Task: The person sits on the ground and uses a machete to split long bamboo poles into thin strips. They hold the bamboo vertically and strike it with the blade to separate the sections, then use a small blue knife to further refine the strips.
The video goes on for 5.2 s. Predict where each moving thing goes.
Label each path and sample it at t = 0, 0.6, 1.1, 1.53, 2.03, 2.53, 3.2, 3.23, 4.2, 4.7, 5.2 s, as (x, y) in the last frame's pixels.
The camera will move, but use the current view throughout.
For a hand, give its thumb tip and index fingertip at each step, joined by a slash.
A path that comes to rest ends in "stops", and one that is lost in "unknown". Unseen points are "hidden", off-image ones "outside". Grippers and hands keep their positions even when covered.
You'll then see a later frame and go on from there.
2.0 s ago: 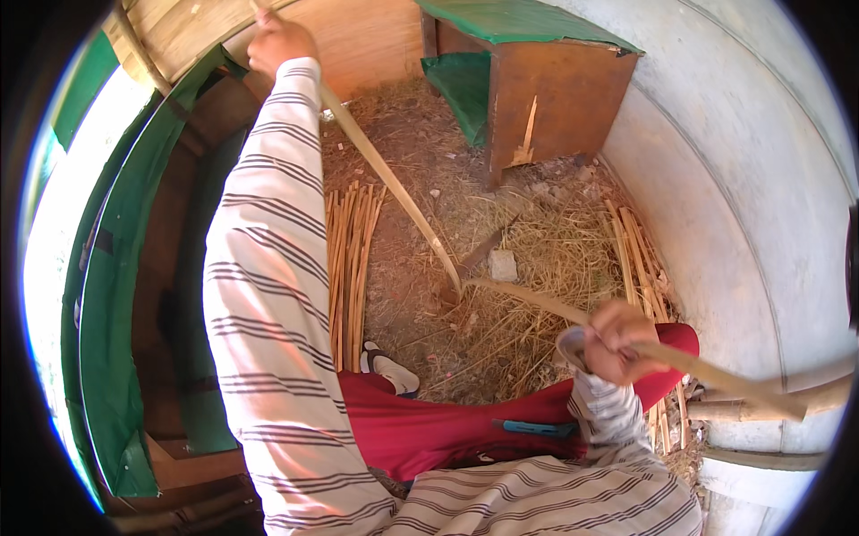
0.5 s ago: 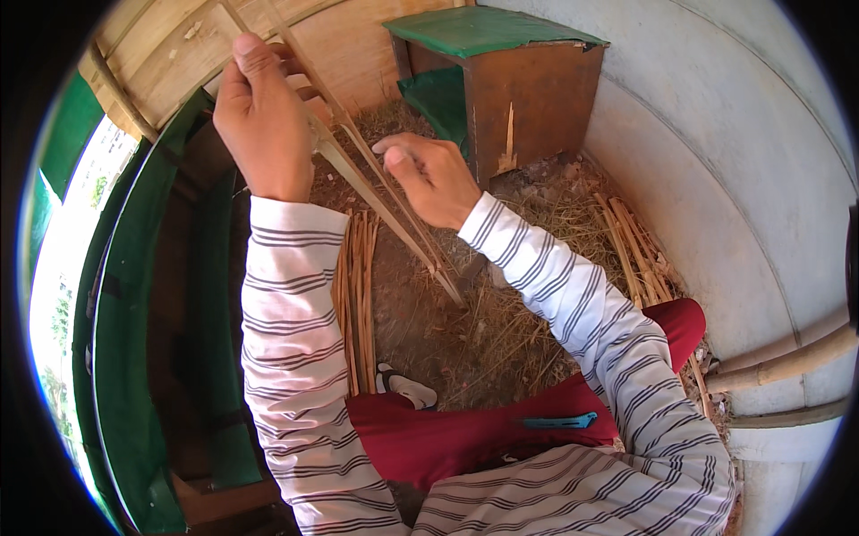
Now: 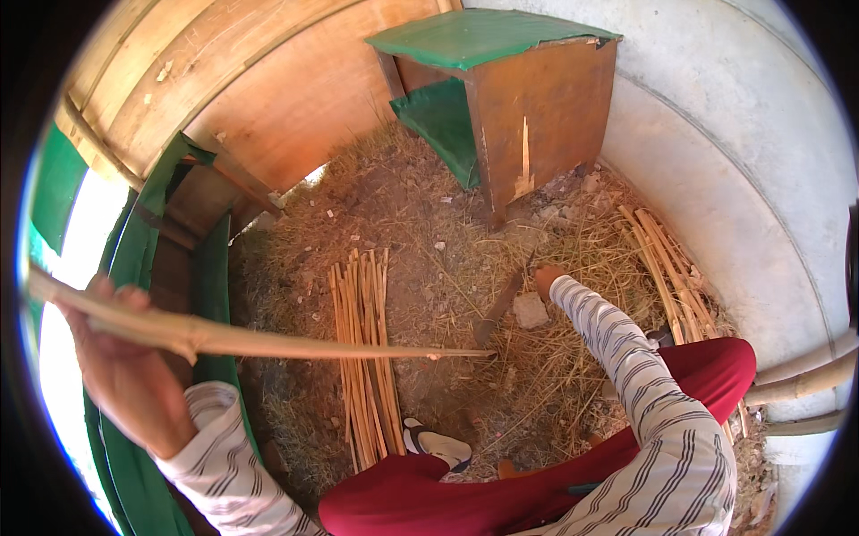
long bamboo strip: (289, 346) (313, 384) (312, 380) (296, 342) (474, 215) (474, 193) (291, 326) (279, 335) (288, 339) stops
machete: (505, 299) (503, 308) (493, 306) (560, 251) (616, 261) (583, 307) (540, 408) stops
small gray stone block: (530, 311) (530, 311) (530, 311) (530, 311) (530, 311) (530, 311) (530, 311) (526, 310) (541, 311) (536, 315) (541, 326)
left hand: (78, 318)/(82, 281) (88, 375)/(89, 355) (96, 367)/(90, 353) (70, 264)/(78, 247) unknown
right hand: (542, 286)/(536, 273) (527, 286)/(520, 272) (523, 283)/(522, 274) (579, 277)/(579, 268) (630, 306)/(637, 318) (602, 321)/(615, 332) (538, 349)/(542, 329) (532, 338)/(534, 314) (559, 328)/(555, 313) (549, 331)/(542, 299) (546, 328)/(548, 309)

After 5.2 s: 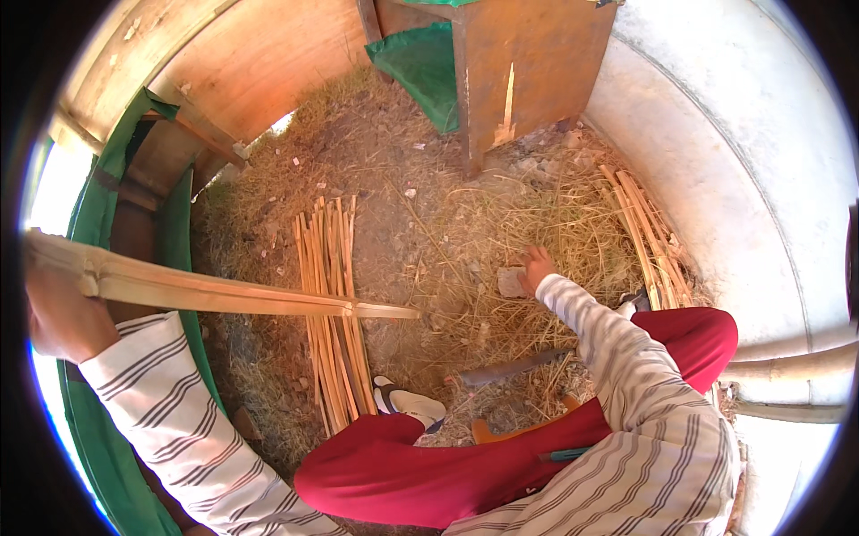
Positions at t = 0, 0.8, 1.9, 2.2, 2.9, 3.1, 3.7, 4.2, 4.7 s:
long bamboo strip: (243, 303) (241, 302) (535, 174) (532, 153) (508, 139) (519, 141) (539, 153) (527, 143) (579, 138)
long bamboo strip: hidden hidden (562, 151) (555, 115) (557, 122) (557, 124) (559, 129) (555, 116) (610, 118)
machete: (511, 367) (503, 370) (601, 252) (600, 236) (577, 261) (583, 262) (590, 274) (587, 283) (568, 262)
right hand: (517, 284)/(519, 264) (539, 360)/(530, 346) (618, 286)/(622, 303) (618, 297)/(621, 310) (610, 311)/(619, 319) (615, 310)/(624, 316) (620, 326)/(635, 333) (618, 331)/(633, 339) (574, 292)/(588, 299)

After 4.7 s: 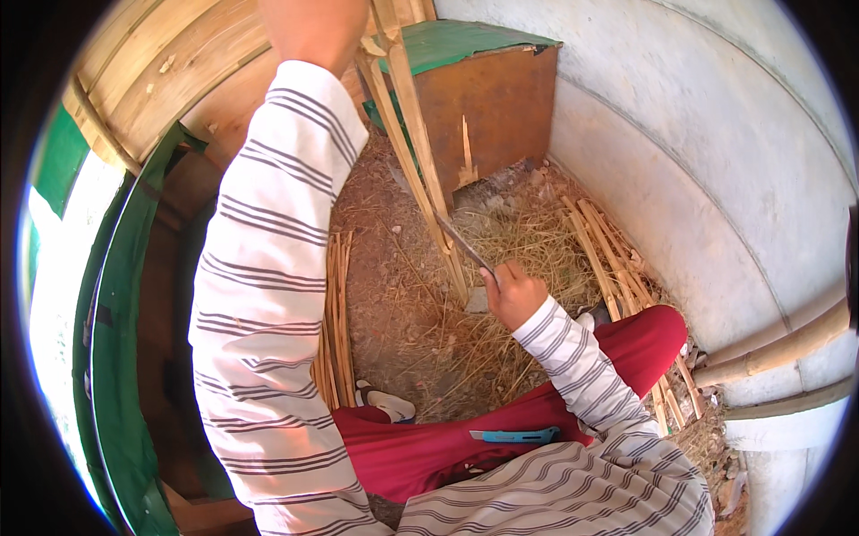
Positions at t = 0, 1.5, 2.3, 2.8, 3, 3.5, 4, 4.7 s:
long bamboo strip: (403, 154) (393, 166) (399, 175) (391, 155) (407, 167) (424, 152) (430, 151) (444, 132)
long bamboo strip: (420, 141) (408, 151) (414, 161) (410, 145) (426, 156) (445, 145) (453, 142) (467, 123)
machete: (467, 248) (465, 275) (437, 260) (456, 246) (455, 252) (460, 252) (451, 241) (460, 235)
left hand: outside outside outside outside outside (430, 5)/outside (426, 32)/(325, 10) (324, 250)/(324, 237)
right hand: (485, 278)/(501, 285) (482, 295)/(494, 293) (470, 290)/(473, 280) (481, 276)/(488, 269) (489, 282)/(496, 275) (494, 281)/(498, 277) (481, 274)/(490, 269) (492, 265)/(496, 254)

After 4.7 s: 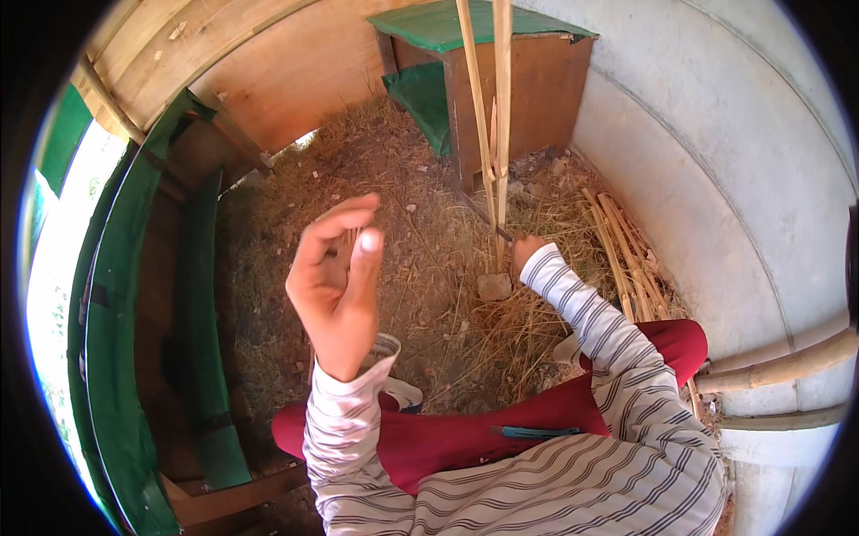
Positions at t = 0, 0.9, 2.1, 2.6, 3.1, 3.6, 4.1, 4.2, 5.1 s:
long bamboo strip: (479, 114) (452, 107) (514, 115) (495, 101) (470, 107) (497, 122) (501, 107) (512, 123) (552, 131)
long bamboo strip: (503, 107) (482, 100) (538, 113) (521, 100) (493, 104) (526, 122) (528, 106) (544, 122) (585, 130)
machete: (487, 221) (482, 247) (495, 236) (476, 211) (482, 234) (486, 251) (479, 211) (480, 216) (489, 256)
left hand: (368, 234)/(369, 219) (434, 205)/(365, 163) (395, 260)/(352, 232) (292, 373)/(291, 368) (294, 378)/(296, 374) (296, 371)/(299, 368) (302, 375)/(305, 373) (302, 372)/(306, 368) (293, 368)/(298, 365)
right hand: (517, 255)/(522, 244) (514, 275)/(518, 267) (515, 269)/(525, 271) (510, 252)/(524, 253) (504, 259)/(517, 256) (513, 271)/(518, 276) (504, 252)/(512, 248) (507, 267)/(515, 266) (508, 283)/(515, 285)

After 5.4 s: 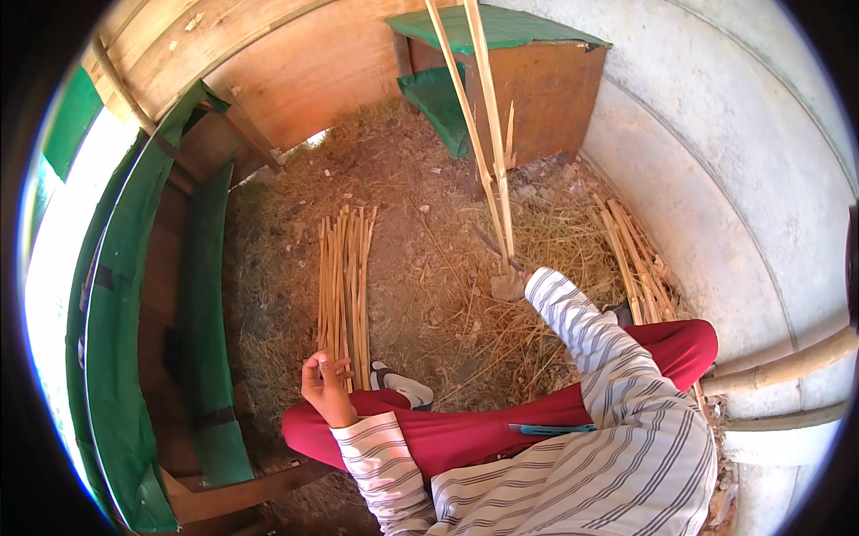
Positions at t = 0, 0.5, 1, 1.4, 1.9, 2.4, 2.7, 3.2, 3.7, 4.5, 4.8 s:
long bamboo strip: (466, 107) (549, 133) (514, 111) (512, 132) (490, 104) (366, 323) (461, 384) (456, 405) (387, 365) (324, 292) (318, 302)
long bamboo strip: (491, 107) (568, 139) (535, 110) (538, 134) (511, 103) (550, 140) (548, 145) (572, 164) (574, 165) (540, 234) (540, 234)
machete: (497, 251) (499, 259) (480, 220) (500, 252) (494, 217) (504, 278) (504, 280) (502, 282) (536, 255) (529, 368) (523, 366)
left hand: (319, 357)/(323, 355) (316, 369)/(321, 367) (317, 378)/(322, 377) (316, 368)/(323, 366) (322, 371)/(328, 370) (341, 339)/(332, 325) (369, 356)/(387, 303) (368, 389)/(397, 366) (343, 411)/(339, 340) (223, 277)/(245, 254) (224, 284)/(239, 260)
right hand: (520, 271)/(527, 272) (522, 287)/(530, 287) (515, 268)/(522, 254) (526, 284)/(533, 289) (528, 260)/(535, 253) (524, 305)/(533, 304) (518, 298)/(529, 297) (509, 299)/(520, 301) (543, 282)/(553, 288) (536, 371)/(544, 369) (534, 364)/(541, 362)

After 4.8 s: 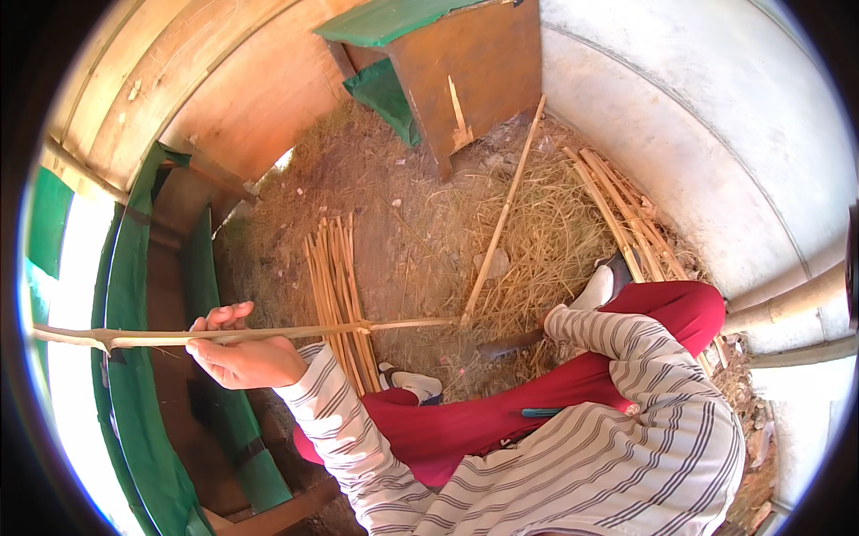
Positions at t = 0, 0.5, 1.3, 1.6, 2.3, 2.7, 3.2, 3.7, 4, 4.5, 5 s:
long bamboo strip: (275, 334) (274, 348) (280, 390) (294, 407) (307, 394) (301, 380) (305, 357) (308, 342) (326, 333) (332, 338) (341, 341)
long bamboo strip: (507, 208) (507, 208) (500, 206) (501, 205) (512, 187) (625, 167) (660, 226) (639, 229) hidden hidden hidden
left hand: (193, 340)/(202, 316) (170, 366)/(180, 344) (178, 441)/(184, 422) (181, 483)/(183, 465) (198, 511)/(196, 493) (187, 477)/(187, 452) (183, 413)/(186, 392) (191, 388)/(196, 370) (214, 377)/(217, 362) (223, 375)/(225, 360) (224, 379)/(228, 369)
right hand: (535, 335)/(543, 331) (573, 298)/(578, 292) (460, 311)/(469, 308) (459, 315)/(468, 314) (478, 219)/(488, 231) (682, 219)/(689, 222) (748, 312)/(753, 312) (748, 310)/(749, 318) (669, 287)/(665, 282) (559, 312)/(553, 299) (545, 332)/(537, 316)

